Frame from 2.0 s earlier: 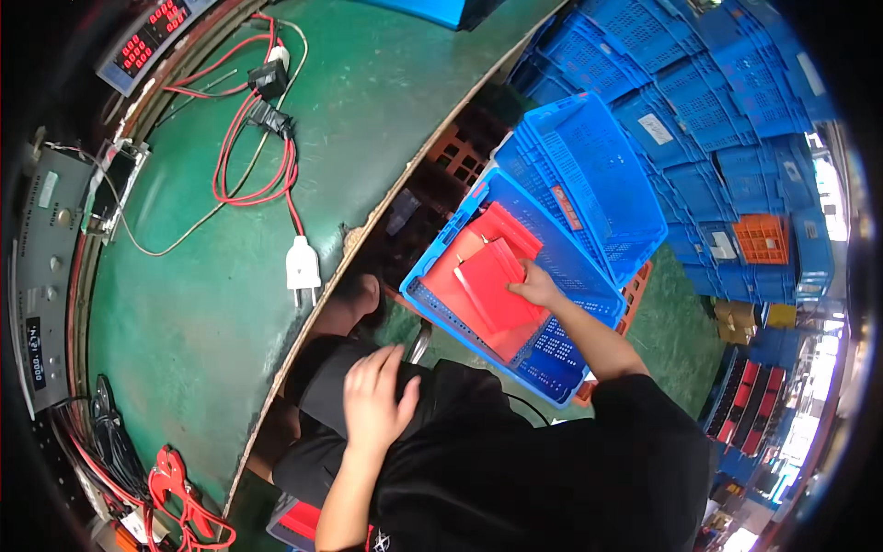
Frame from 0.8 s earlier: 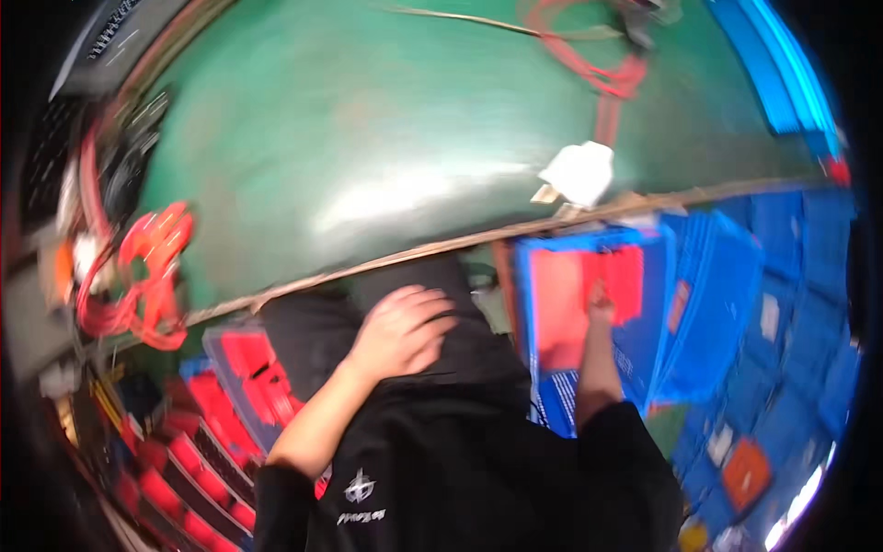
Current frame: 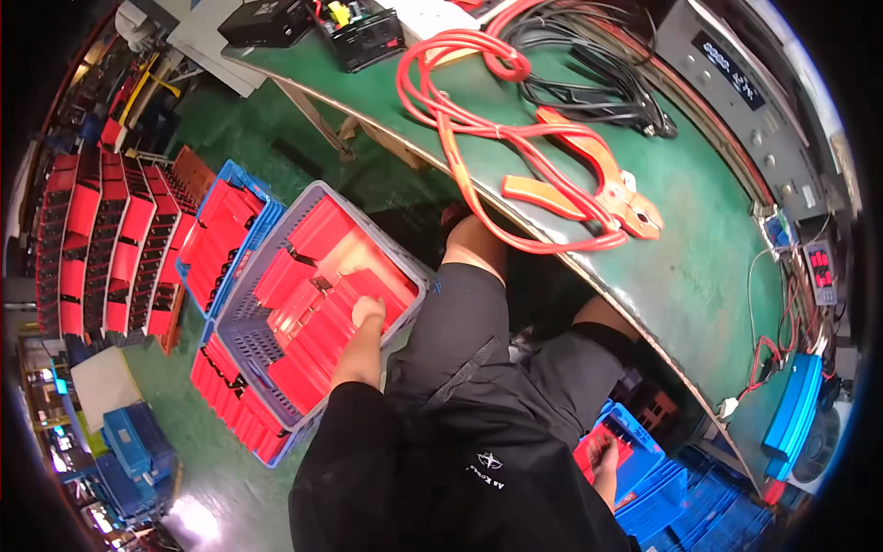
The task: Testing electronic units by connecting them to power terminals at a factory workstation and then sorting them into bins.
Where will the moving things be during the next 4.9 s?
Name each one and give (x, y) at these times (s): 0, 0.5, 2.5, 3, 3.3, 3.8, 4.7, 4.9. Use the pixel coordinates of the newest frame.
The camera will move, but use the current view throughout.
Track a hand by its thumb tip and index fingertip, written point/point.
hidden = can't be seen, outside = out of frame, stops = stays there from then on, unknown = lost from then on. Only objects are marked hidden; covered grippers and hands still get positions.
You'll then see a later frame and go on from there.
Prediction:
red power inverter: (345, 315) (349, 309) (727, 284) (745, 255) (741, 247) (734, 268) stops
red clamp with cable: (614, 200) (614, 200) (614, 200) (614, 200) (614, 200) (614, 223) (623, 198) (623, 195)
black clamp with cable: (640, 110) (640, 110) (640, 110) (646, 138) (658, 142) (695, 161) stops
left hand: (383, 297)/(371, 304) (380, 297)/(367, 304) (599, 145)/(599, 137) (604, 143)/(619, 84) (613, 146)/(632, 91) (578, 248)/(630, 179) (589, 224)/(616, 154) (585, 219)/(612, 152)
right hand: (613, 435)/(605, 431) (642, 380)/(637, 370) (722, 284)/(743, 251) (728, 242)/(747, 214) (723, 230)/(740, 204) (721, 228)/(738, 205) (722, 227)/(734, 199) (721, 228)/(735, 199)

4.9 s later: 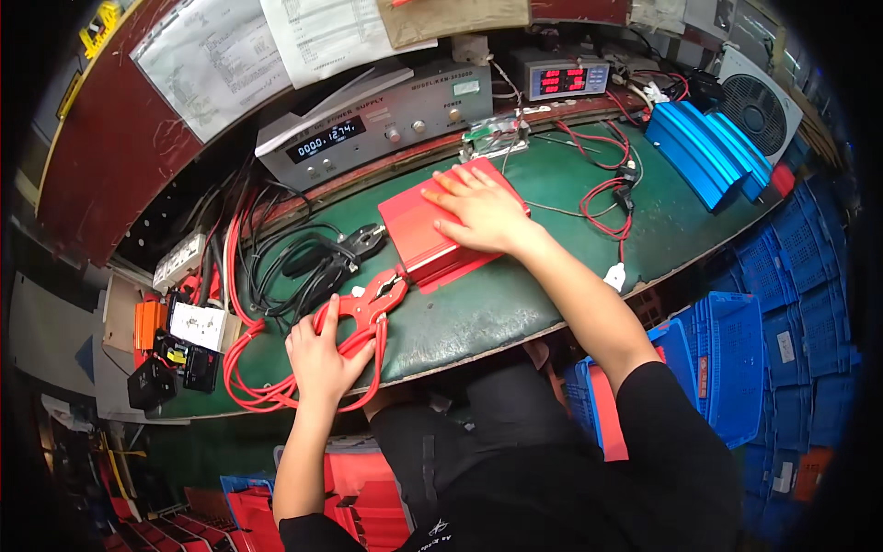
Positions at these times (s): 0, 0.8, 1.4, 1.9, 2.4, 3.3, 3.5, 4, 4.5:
red clamp with cable: (367, 306) (346, 318) stops
white plug with red wires: (615, 277) (556, 234) (534, 220) stops
left hand: (367, 345)/(332, 300) (462, 238)/(464, 209) (505, 192)/(492, 200) (516, 195)/(500, 202) (517, 194)/(506, 202) (518, 194)/(505, 203) (520, 195)/(506, 205) (523, 187)/(510, 197) (522, 187)/(508, 198)
right hand: (439, 226)/(430, 190) (566, 248)/(556, 228) (537, 234)/(535, 217) (529, 243)/(529, 223) stops

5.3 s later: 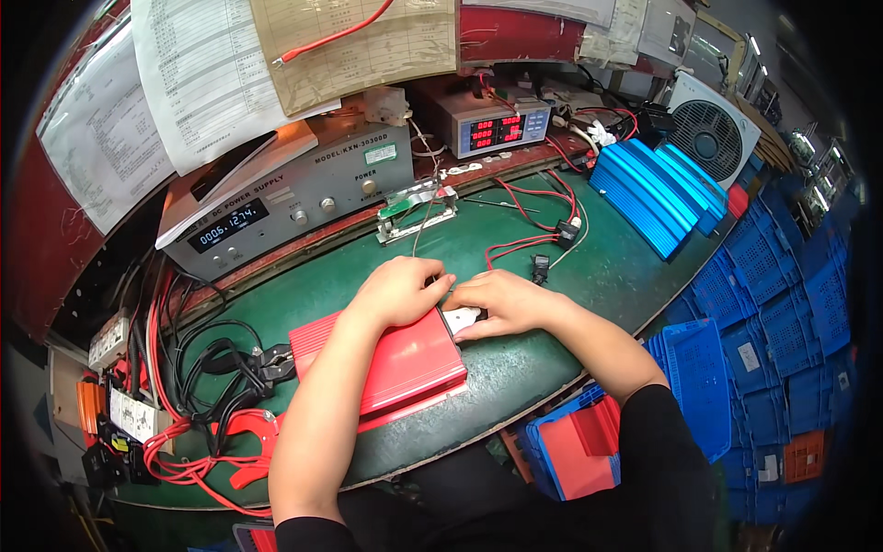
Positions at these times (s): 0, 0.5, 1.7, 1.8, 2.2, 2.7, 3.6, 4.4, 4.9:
red power inverter: (381, 360) (381, 360) (381, 360) (381, 360) (381, 360) (381, 360) (464, 435) (610, 456) (584, 433)
red clamp with cable: (266, 435) (266, 435) (266, 435) (266, 435) (266, 435) (266, 435) (272, 456) (263, 457) (263, 457)
black clamp with cable: (265, 366) (265, 366) (265, 366) (265, 366) (253, 380) (251, 347) stops
white plug with red wires: (459, 320) (461, 320) hidden hidden (500, 313) stops
left hand: (450, 281)/(438, 286) (450, 280)/(437, 286) (344, 331)/(333, 325) (245, 363)/(242, 351) (214, 419)/(219, 356) (236, 441)/(229, 409) (249, 493)/(225, 464) (542, 493)/(550, 464) (504, 495)/(509, 483)
right hand: (460, 342)/(449, 314) (460, 341)/(449, 312) (467, 350)/(430, 308) (467, 394)/(420, 361) (452, 408)/(407, 383) (455, 400)/(410, 384) (474, 463)/(432, 355) (612, 463)/(628, 439) (564, 451)/(573, 443)

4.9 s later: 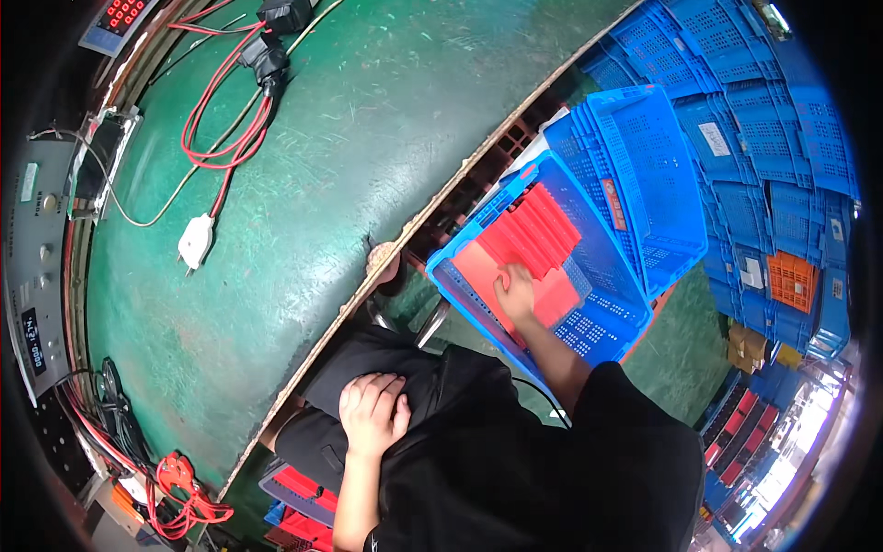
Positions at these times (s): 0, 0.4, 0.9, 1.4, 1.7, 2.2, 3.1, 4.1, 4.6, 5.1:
red power inverter: (508, 254) (494, 277) stops
red power inverter: hidden hidden (364, 473) (340, 491) (308, 544) outside (164, 373) (113, 387) (121, 393) (121, 393)
red clamp with cable: (175, 476) (175, 476) (175, 476) (175, 476) (175, 476) (175, 476) (175, 476) (175, 476) (175, 476) (199, 478)
black clamp with cable: (112, 393) (112, 393) (112, 393) (112, 393) (112, 393) (112, 393) (112, 393) (113, 403) (112, 414) (109, 441)
left hand: (404, 397)/(402, 383) (401, 408)/(397, 391) (341, 463)/(352, 464) (345, 489)/(355, 492) outside (251, 489)/(232, 469) (114, 444)/(111, 437) (150, 400)/(109, 389) (149, 401)/(109, 393) (234, 489)/(178, 474)
right hand: (497, 272)/(505, 259) (510, 227)/(501, 248) (475, 78)/(421, 81) (413, 94)/(369, 89) (321, 504)/(271, 463) (228, 485)/(158, 515) (178, 267)/(155, 202) (125, 327)/(97, 289) unknown

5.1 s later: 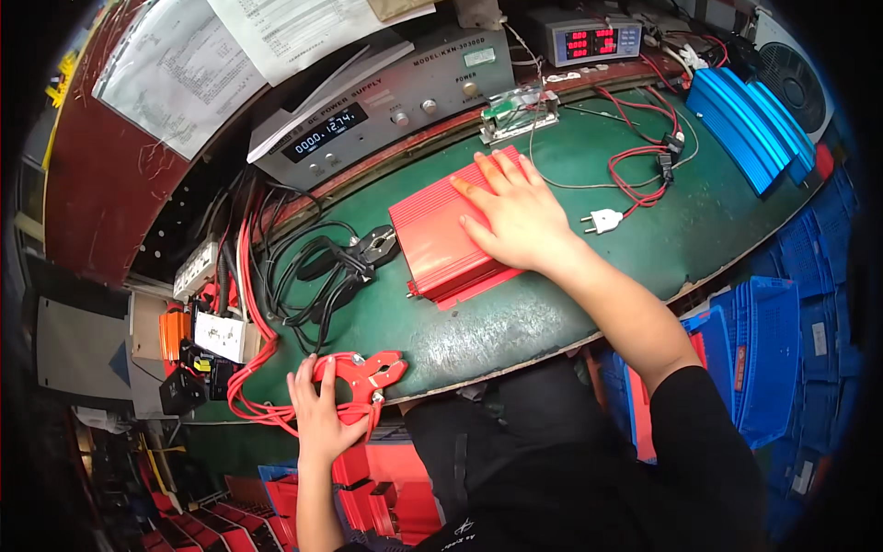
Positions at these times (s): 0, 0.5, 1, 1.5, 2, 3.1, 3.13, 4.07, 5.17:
red clamp with cable: (363, 377) (385, 336) (389, 315) (364, 333) stops
white plug with red wires: (606, 221) (606, 221) (606, 221) (606, 221) (566, 204) (548, 224) stops
left hand: (368, 414)/(329, 359) (389, 374)/(342, 326) (391, 352)/(348, 306) (354, 364)/(304, 305) (527, 187)/(522, 182) (519, 180)/(513, 187) (519, 181)/(512, 189) unknown
right hand: (468, 218)/(463, 177) (468, 209)/(459, 171) (465, 210)/(451, 170) (590, 250)/(568, 213) (569, 218)/(569, 200) (545, 247)/(538, 216) stops

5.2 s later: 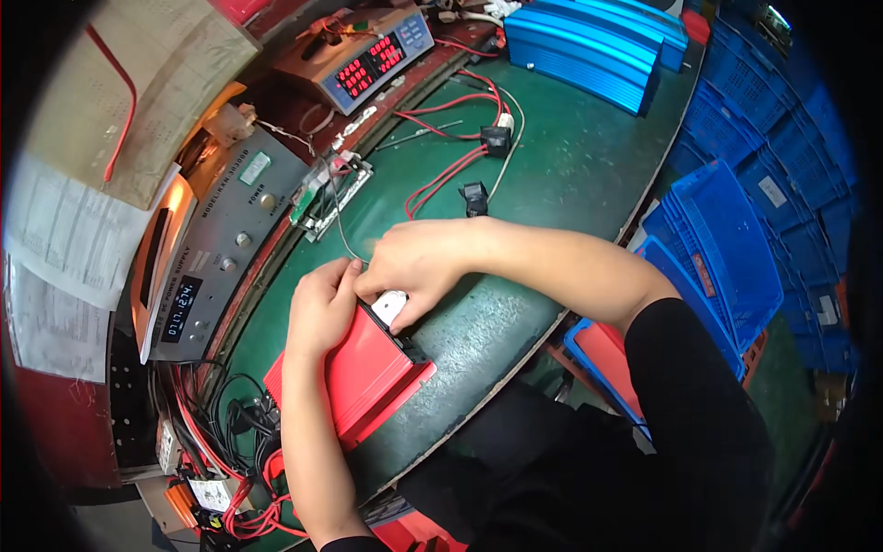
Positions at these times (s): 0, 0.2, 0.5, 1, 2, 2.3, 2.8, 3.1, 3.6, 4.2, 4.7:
red power inverter: (350, 374) (350, 374) (350, 374) (350, 374) (350, 374) (350, 374) (350, 374) (350, 374) (350, 374) (349, 376) (464, 421)
red clamp with cable: (276, 468) (276, 468) (276, 468) (276, 468) (276, 468) (276, 468) (276, 468) (276, 468) (276, 468) (311, 474) (316, 498)
black clamp with cable: (258, 415) (258, 415) (258, 415) (258, 415) (258, 415) (258, 415) (258, 415) (272, 419) (247, 399) (249, 391) (249, 391)
white plug with red wires: (389, 306) (399, 294) (420, 321) (419, 324) (418, 330) (434, 293) hidden hidden hidden hidden (550, 305)
left hand: (358, 263)/(352, 284) (357, 264)/(349, 283) (357, 263)/(351, 286) (364, 260)/(355, 279) (368, 258)/(359, 276) (364, 270)/(353, 275) (262, 463)/(230, 416) (277, 468)/(244, 415) (262, 446)/(227, 411) (325, 494)/(276, 466) (372, 549)/(328, 510)
right hand: (402, 326)/(383, 296) (408, 324)/(410, 298) (411, 339)/(441, 330) (406, 353)/(431, 339) (427, 344)/(417, 325) (436, 311)/(435, 291) (393, 380)/(343, 364) (392, 363)/(339, 348) (390, 359)/(342, 341) (381, 386)/(300, 339) (509, 445)/(420, 356)

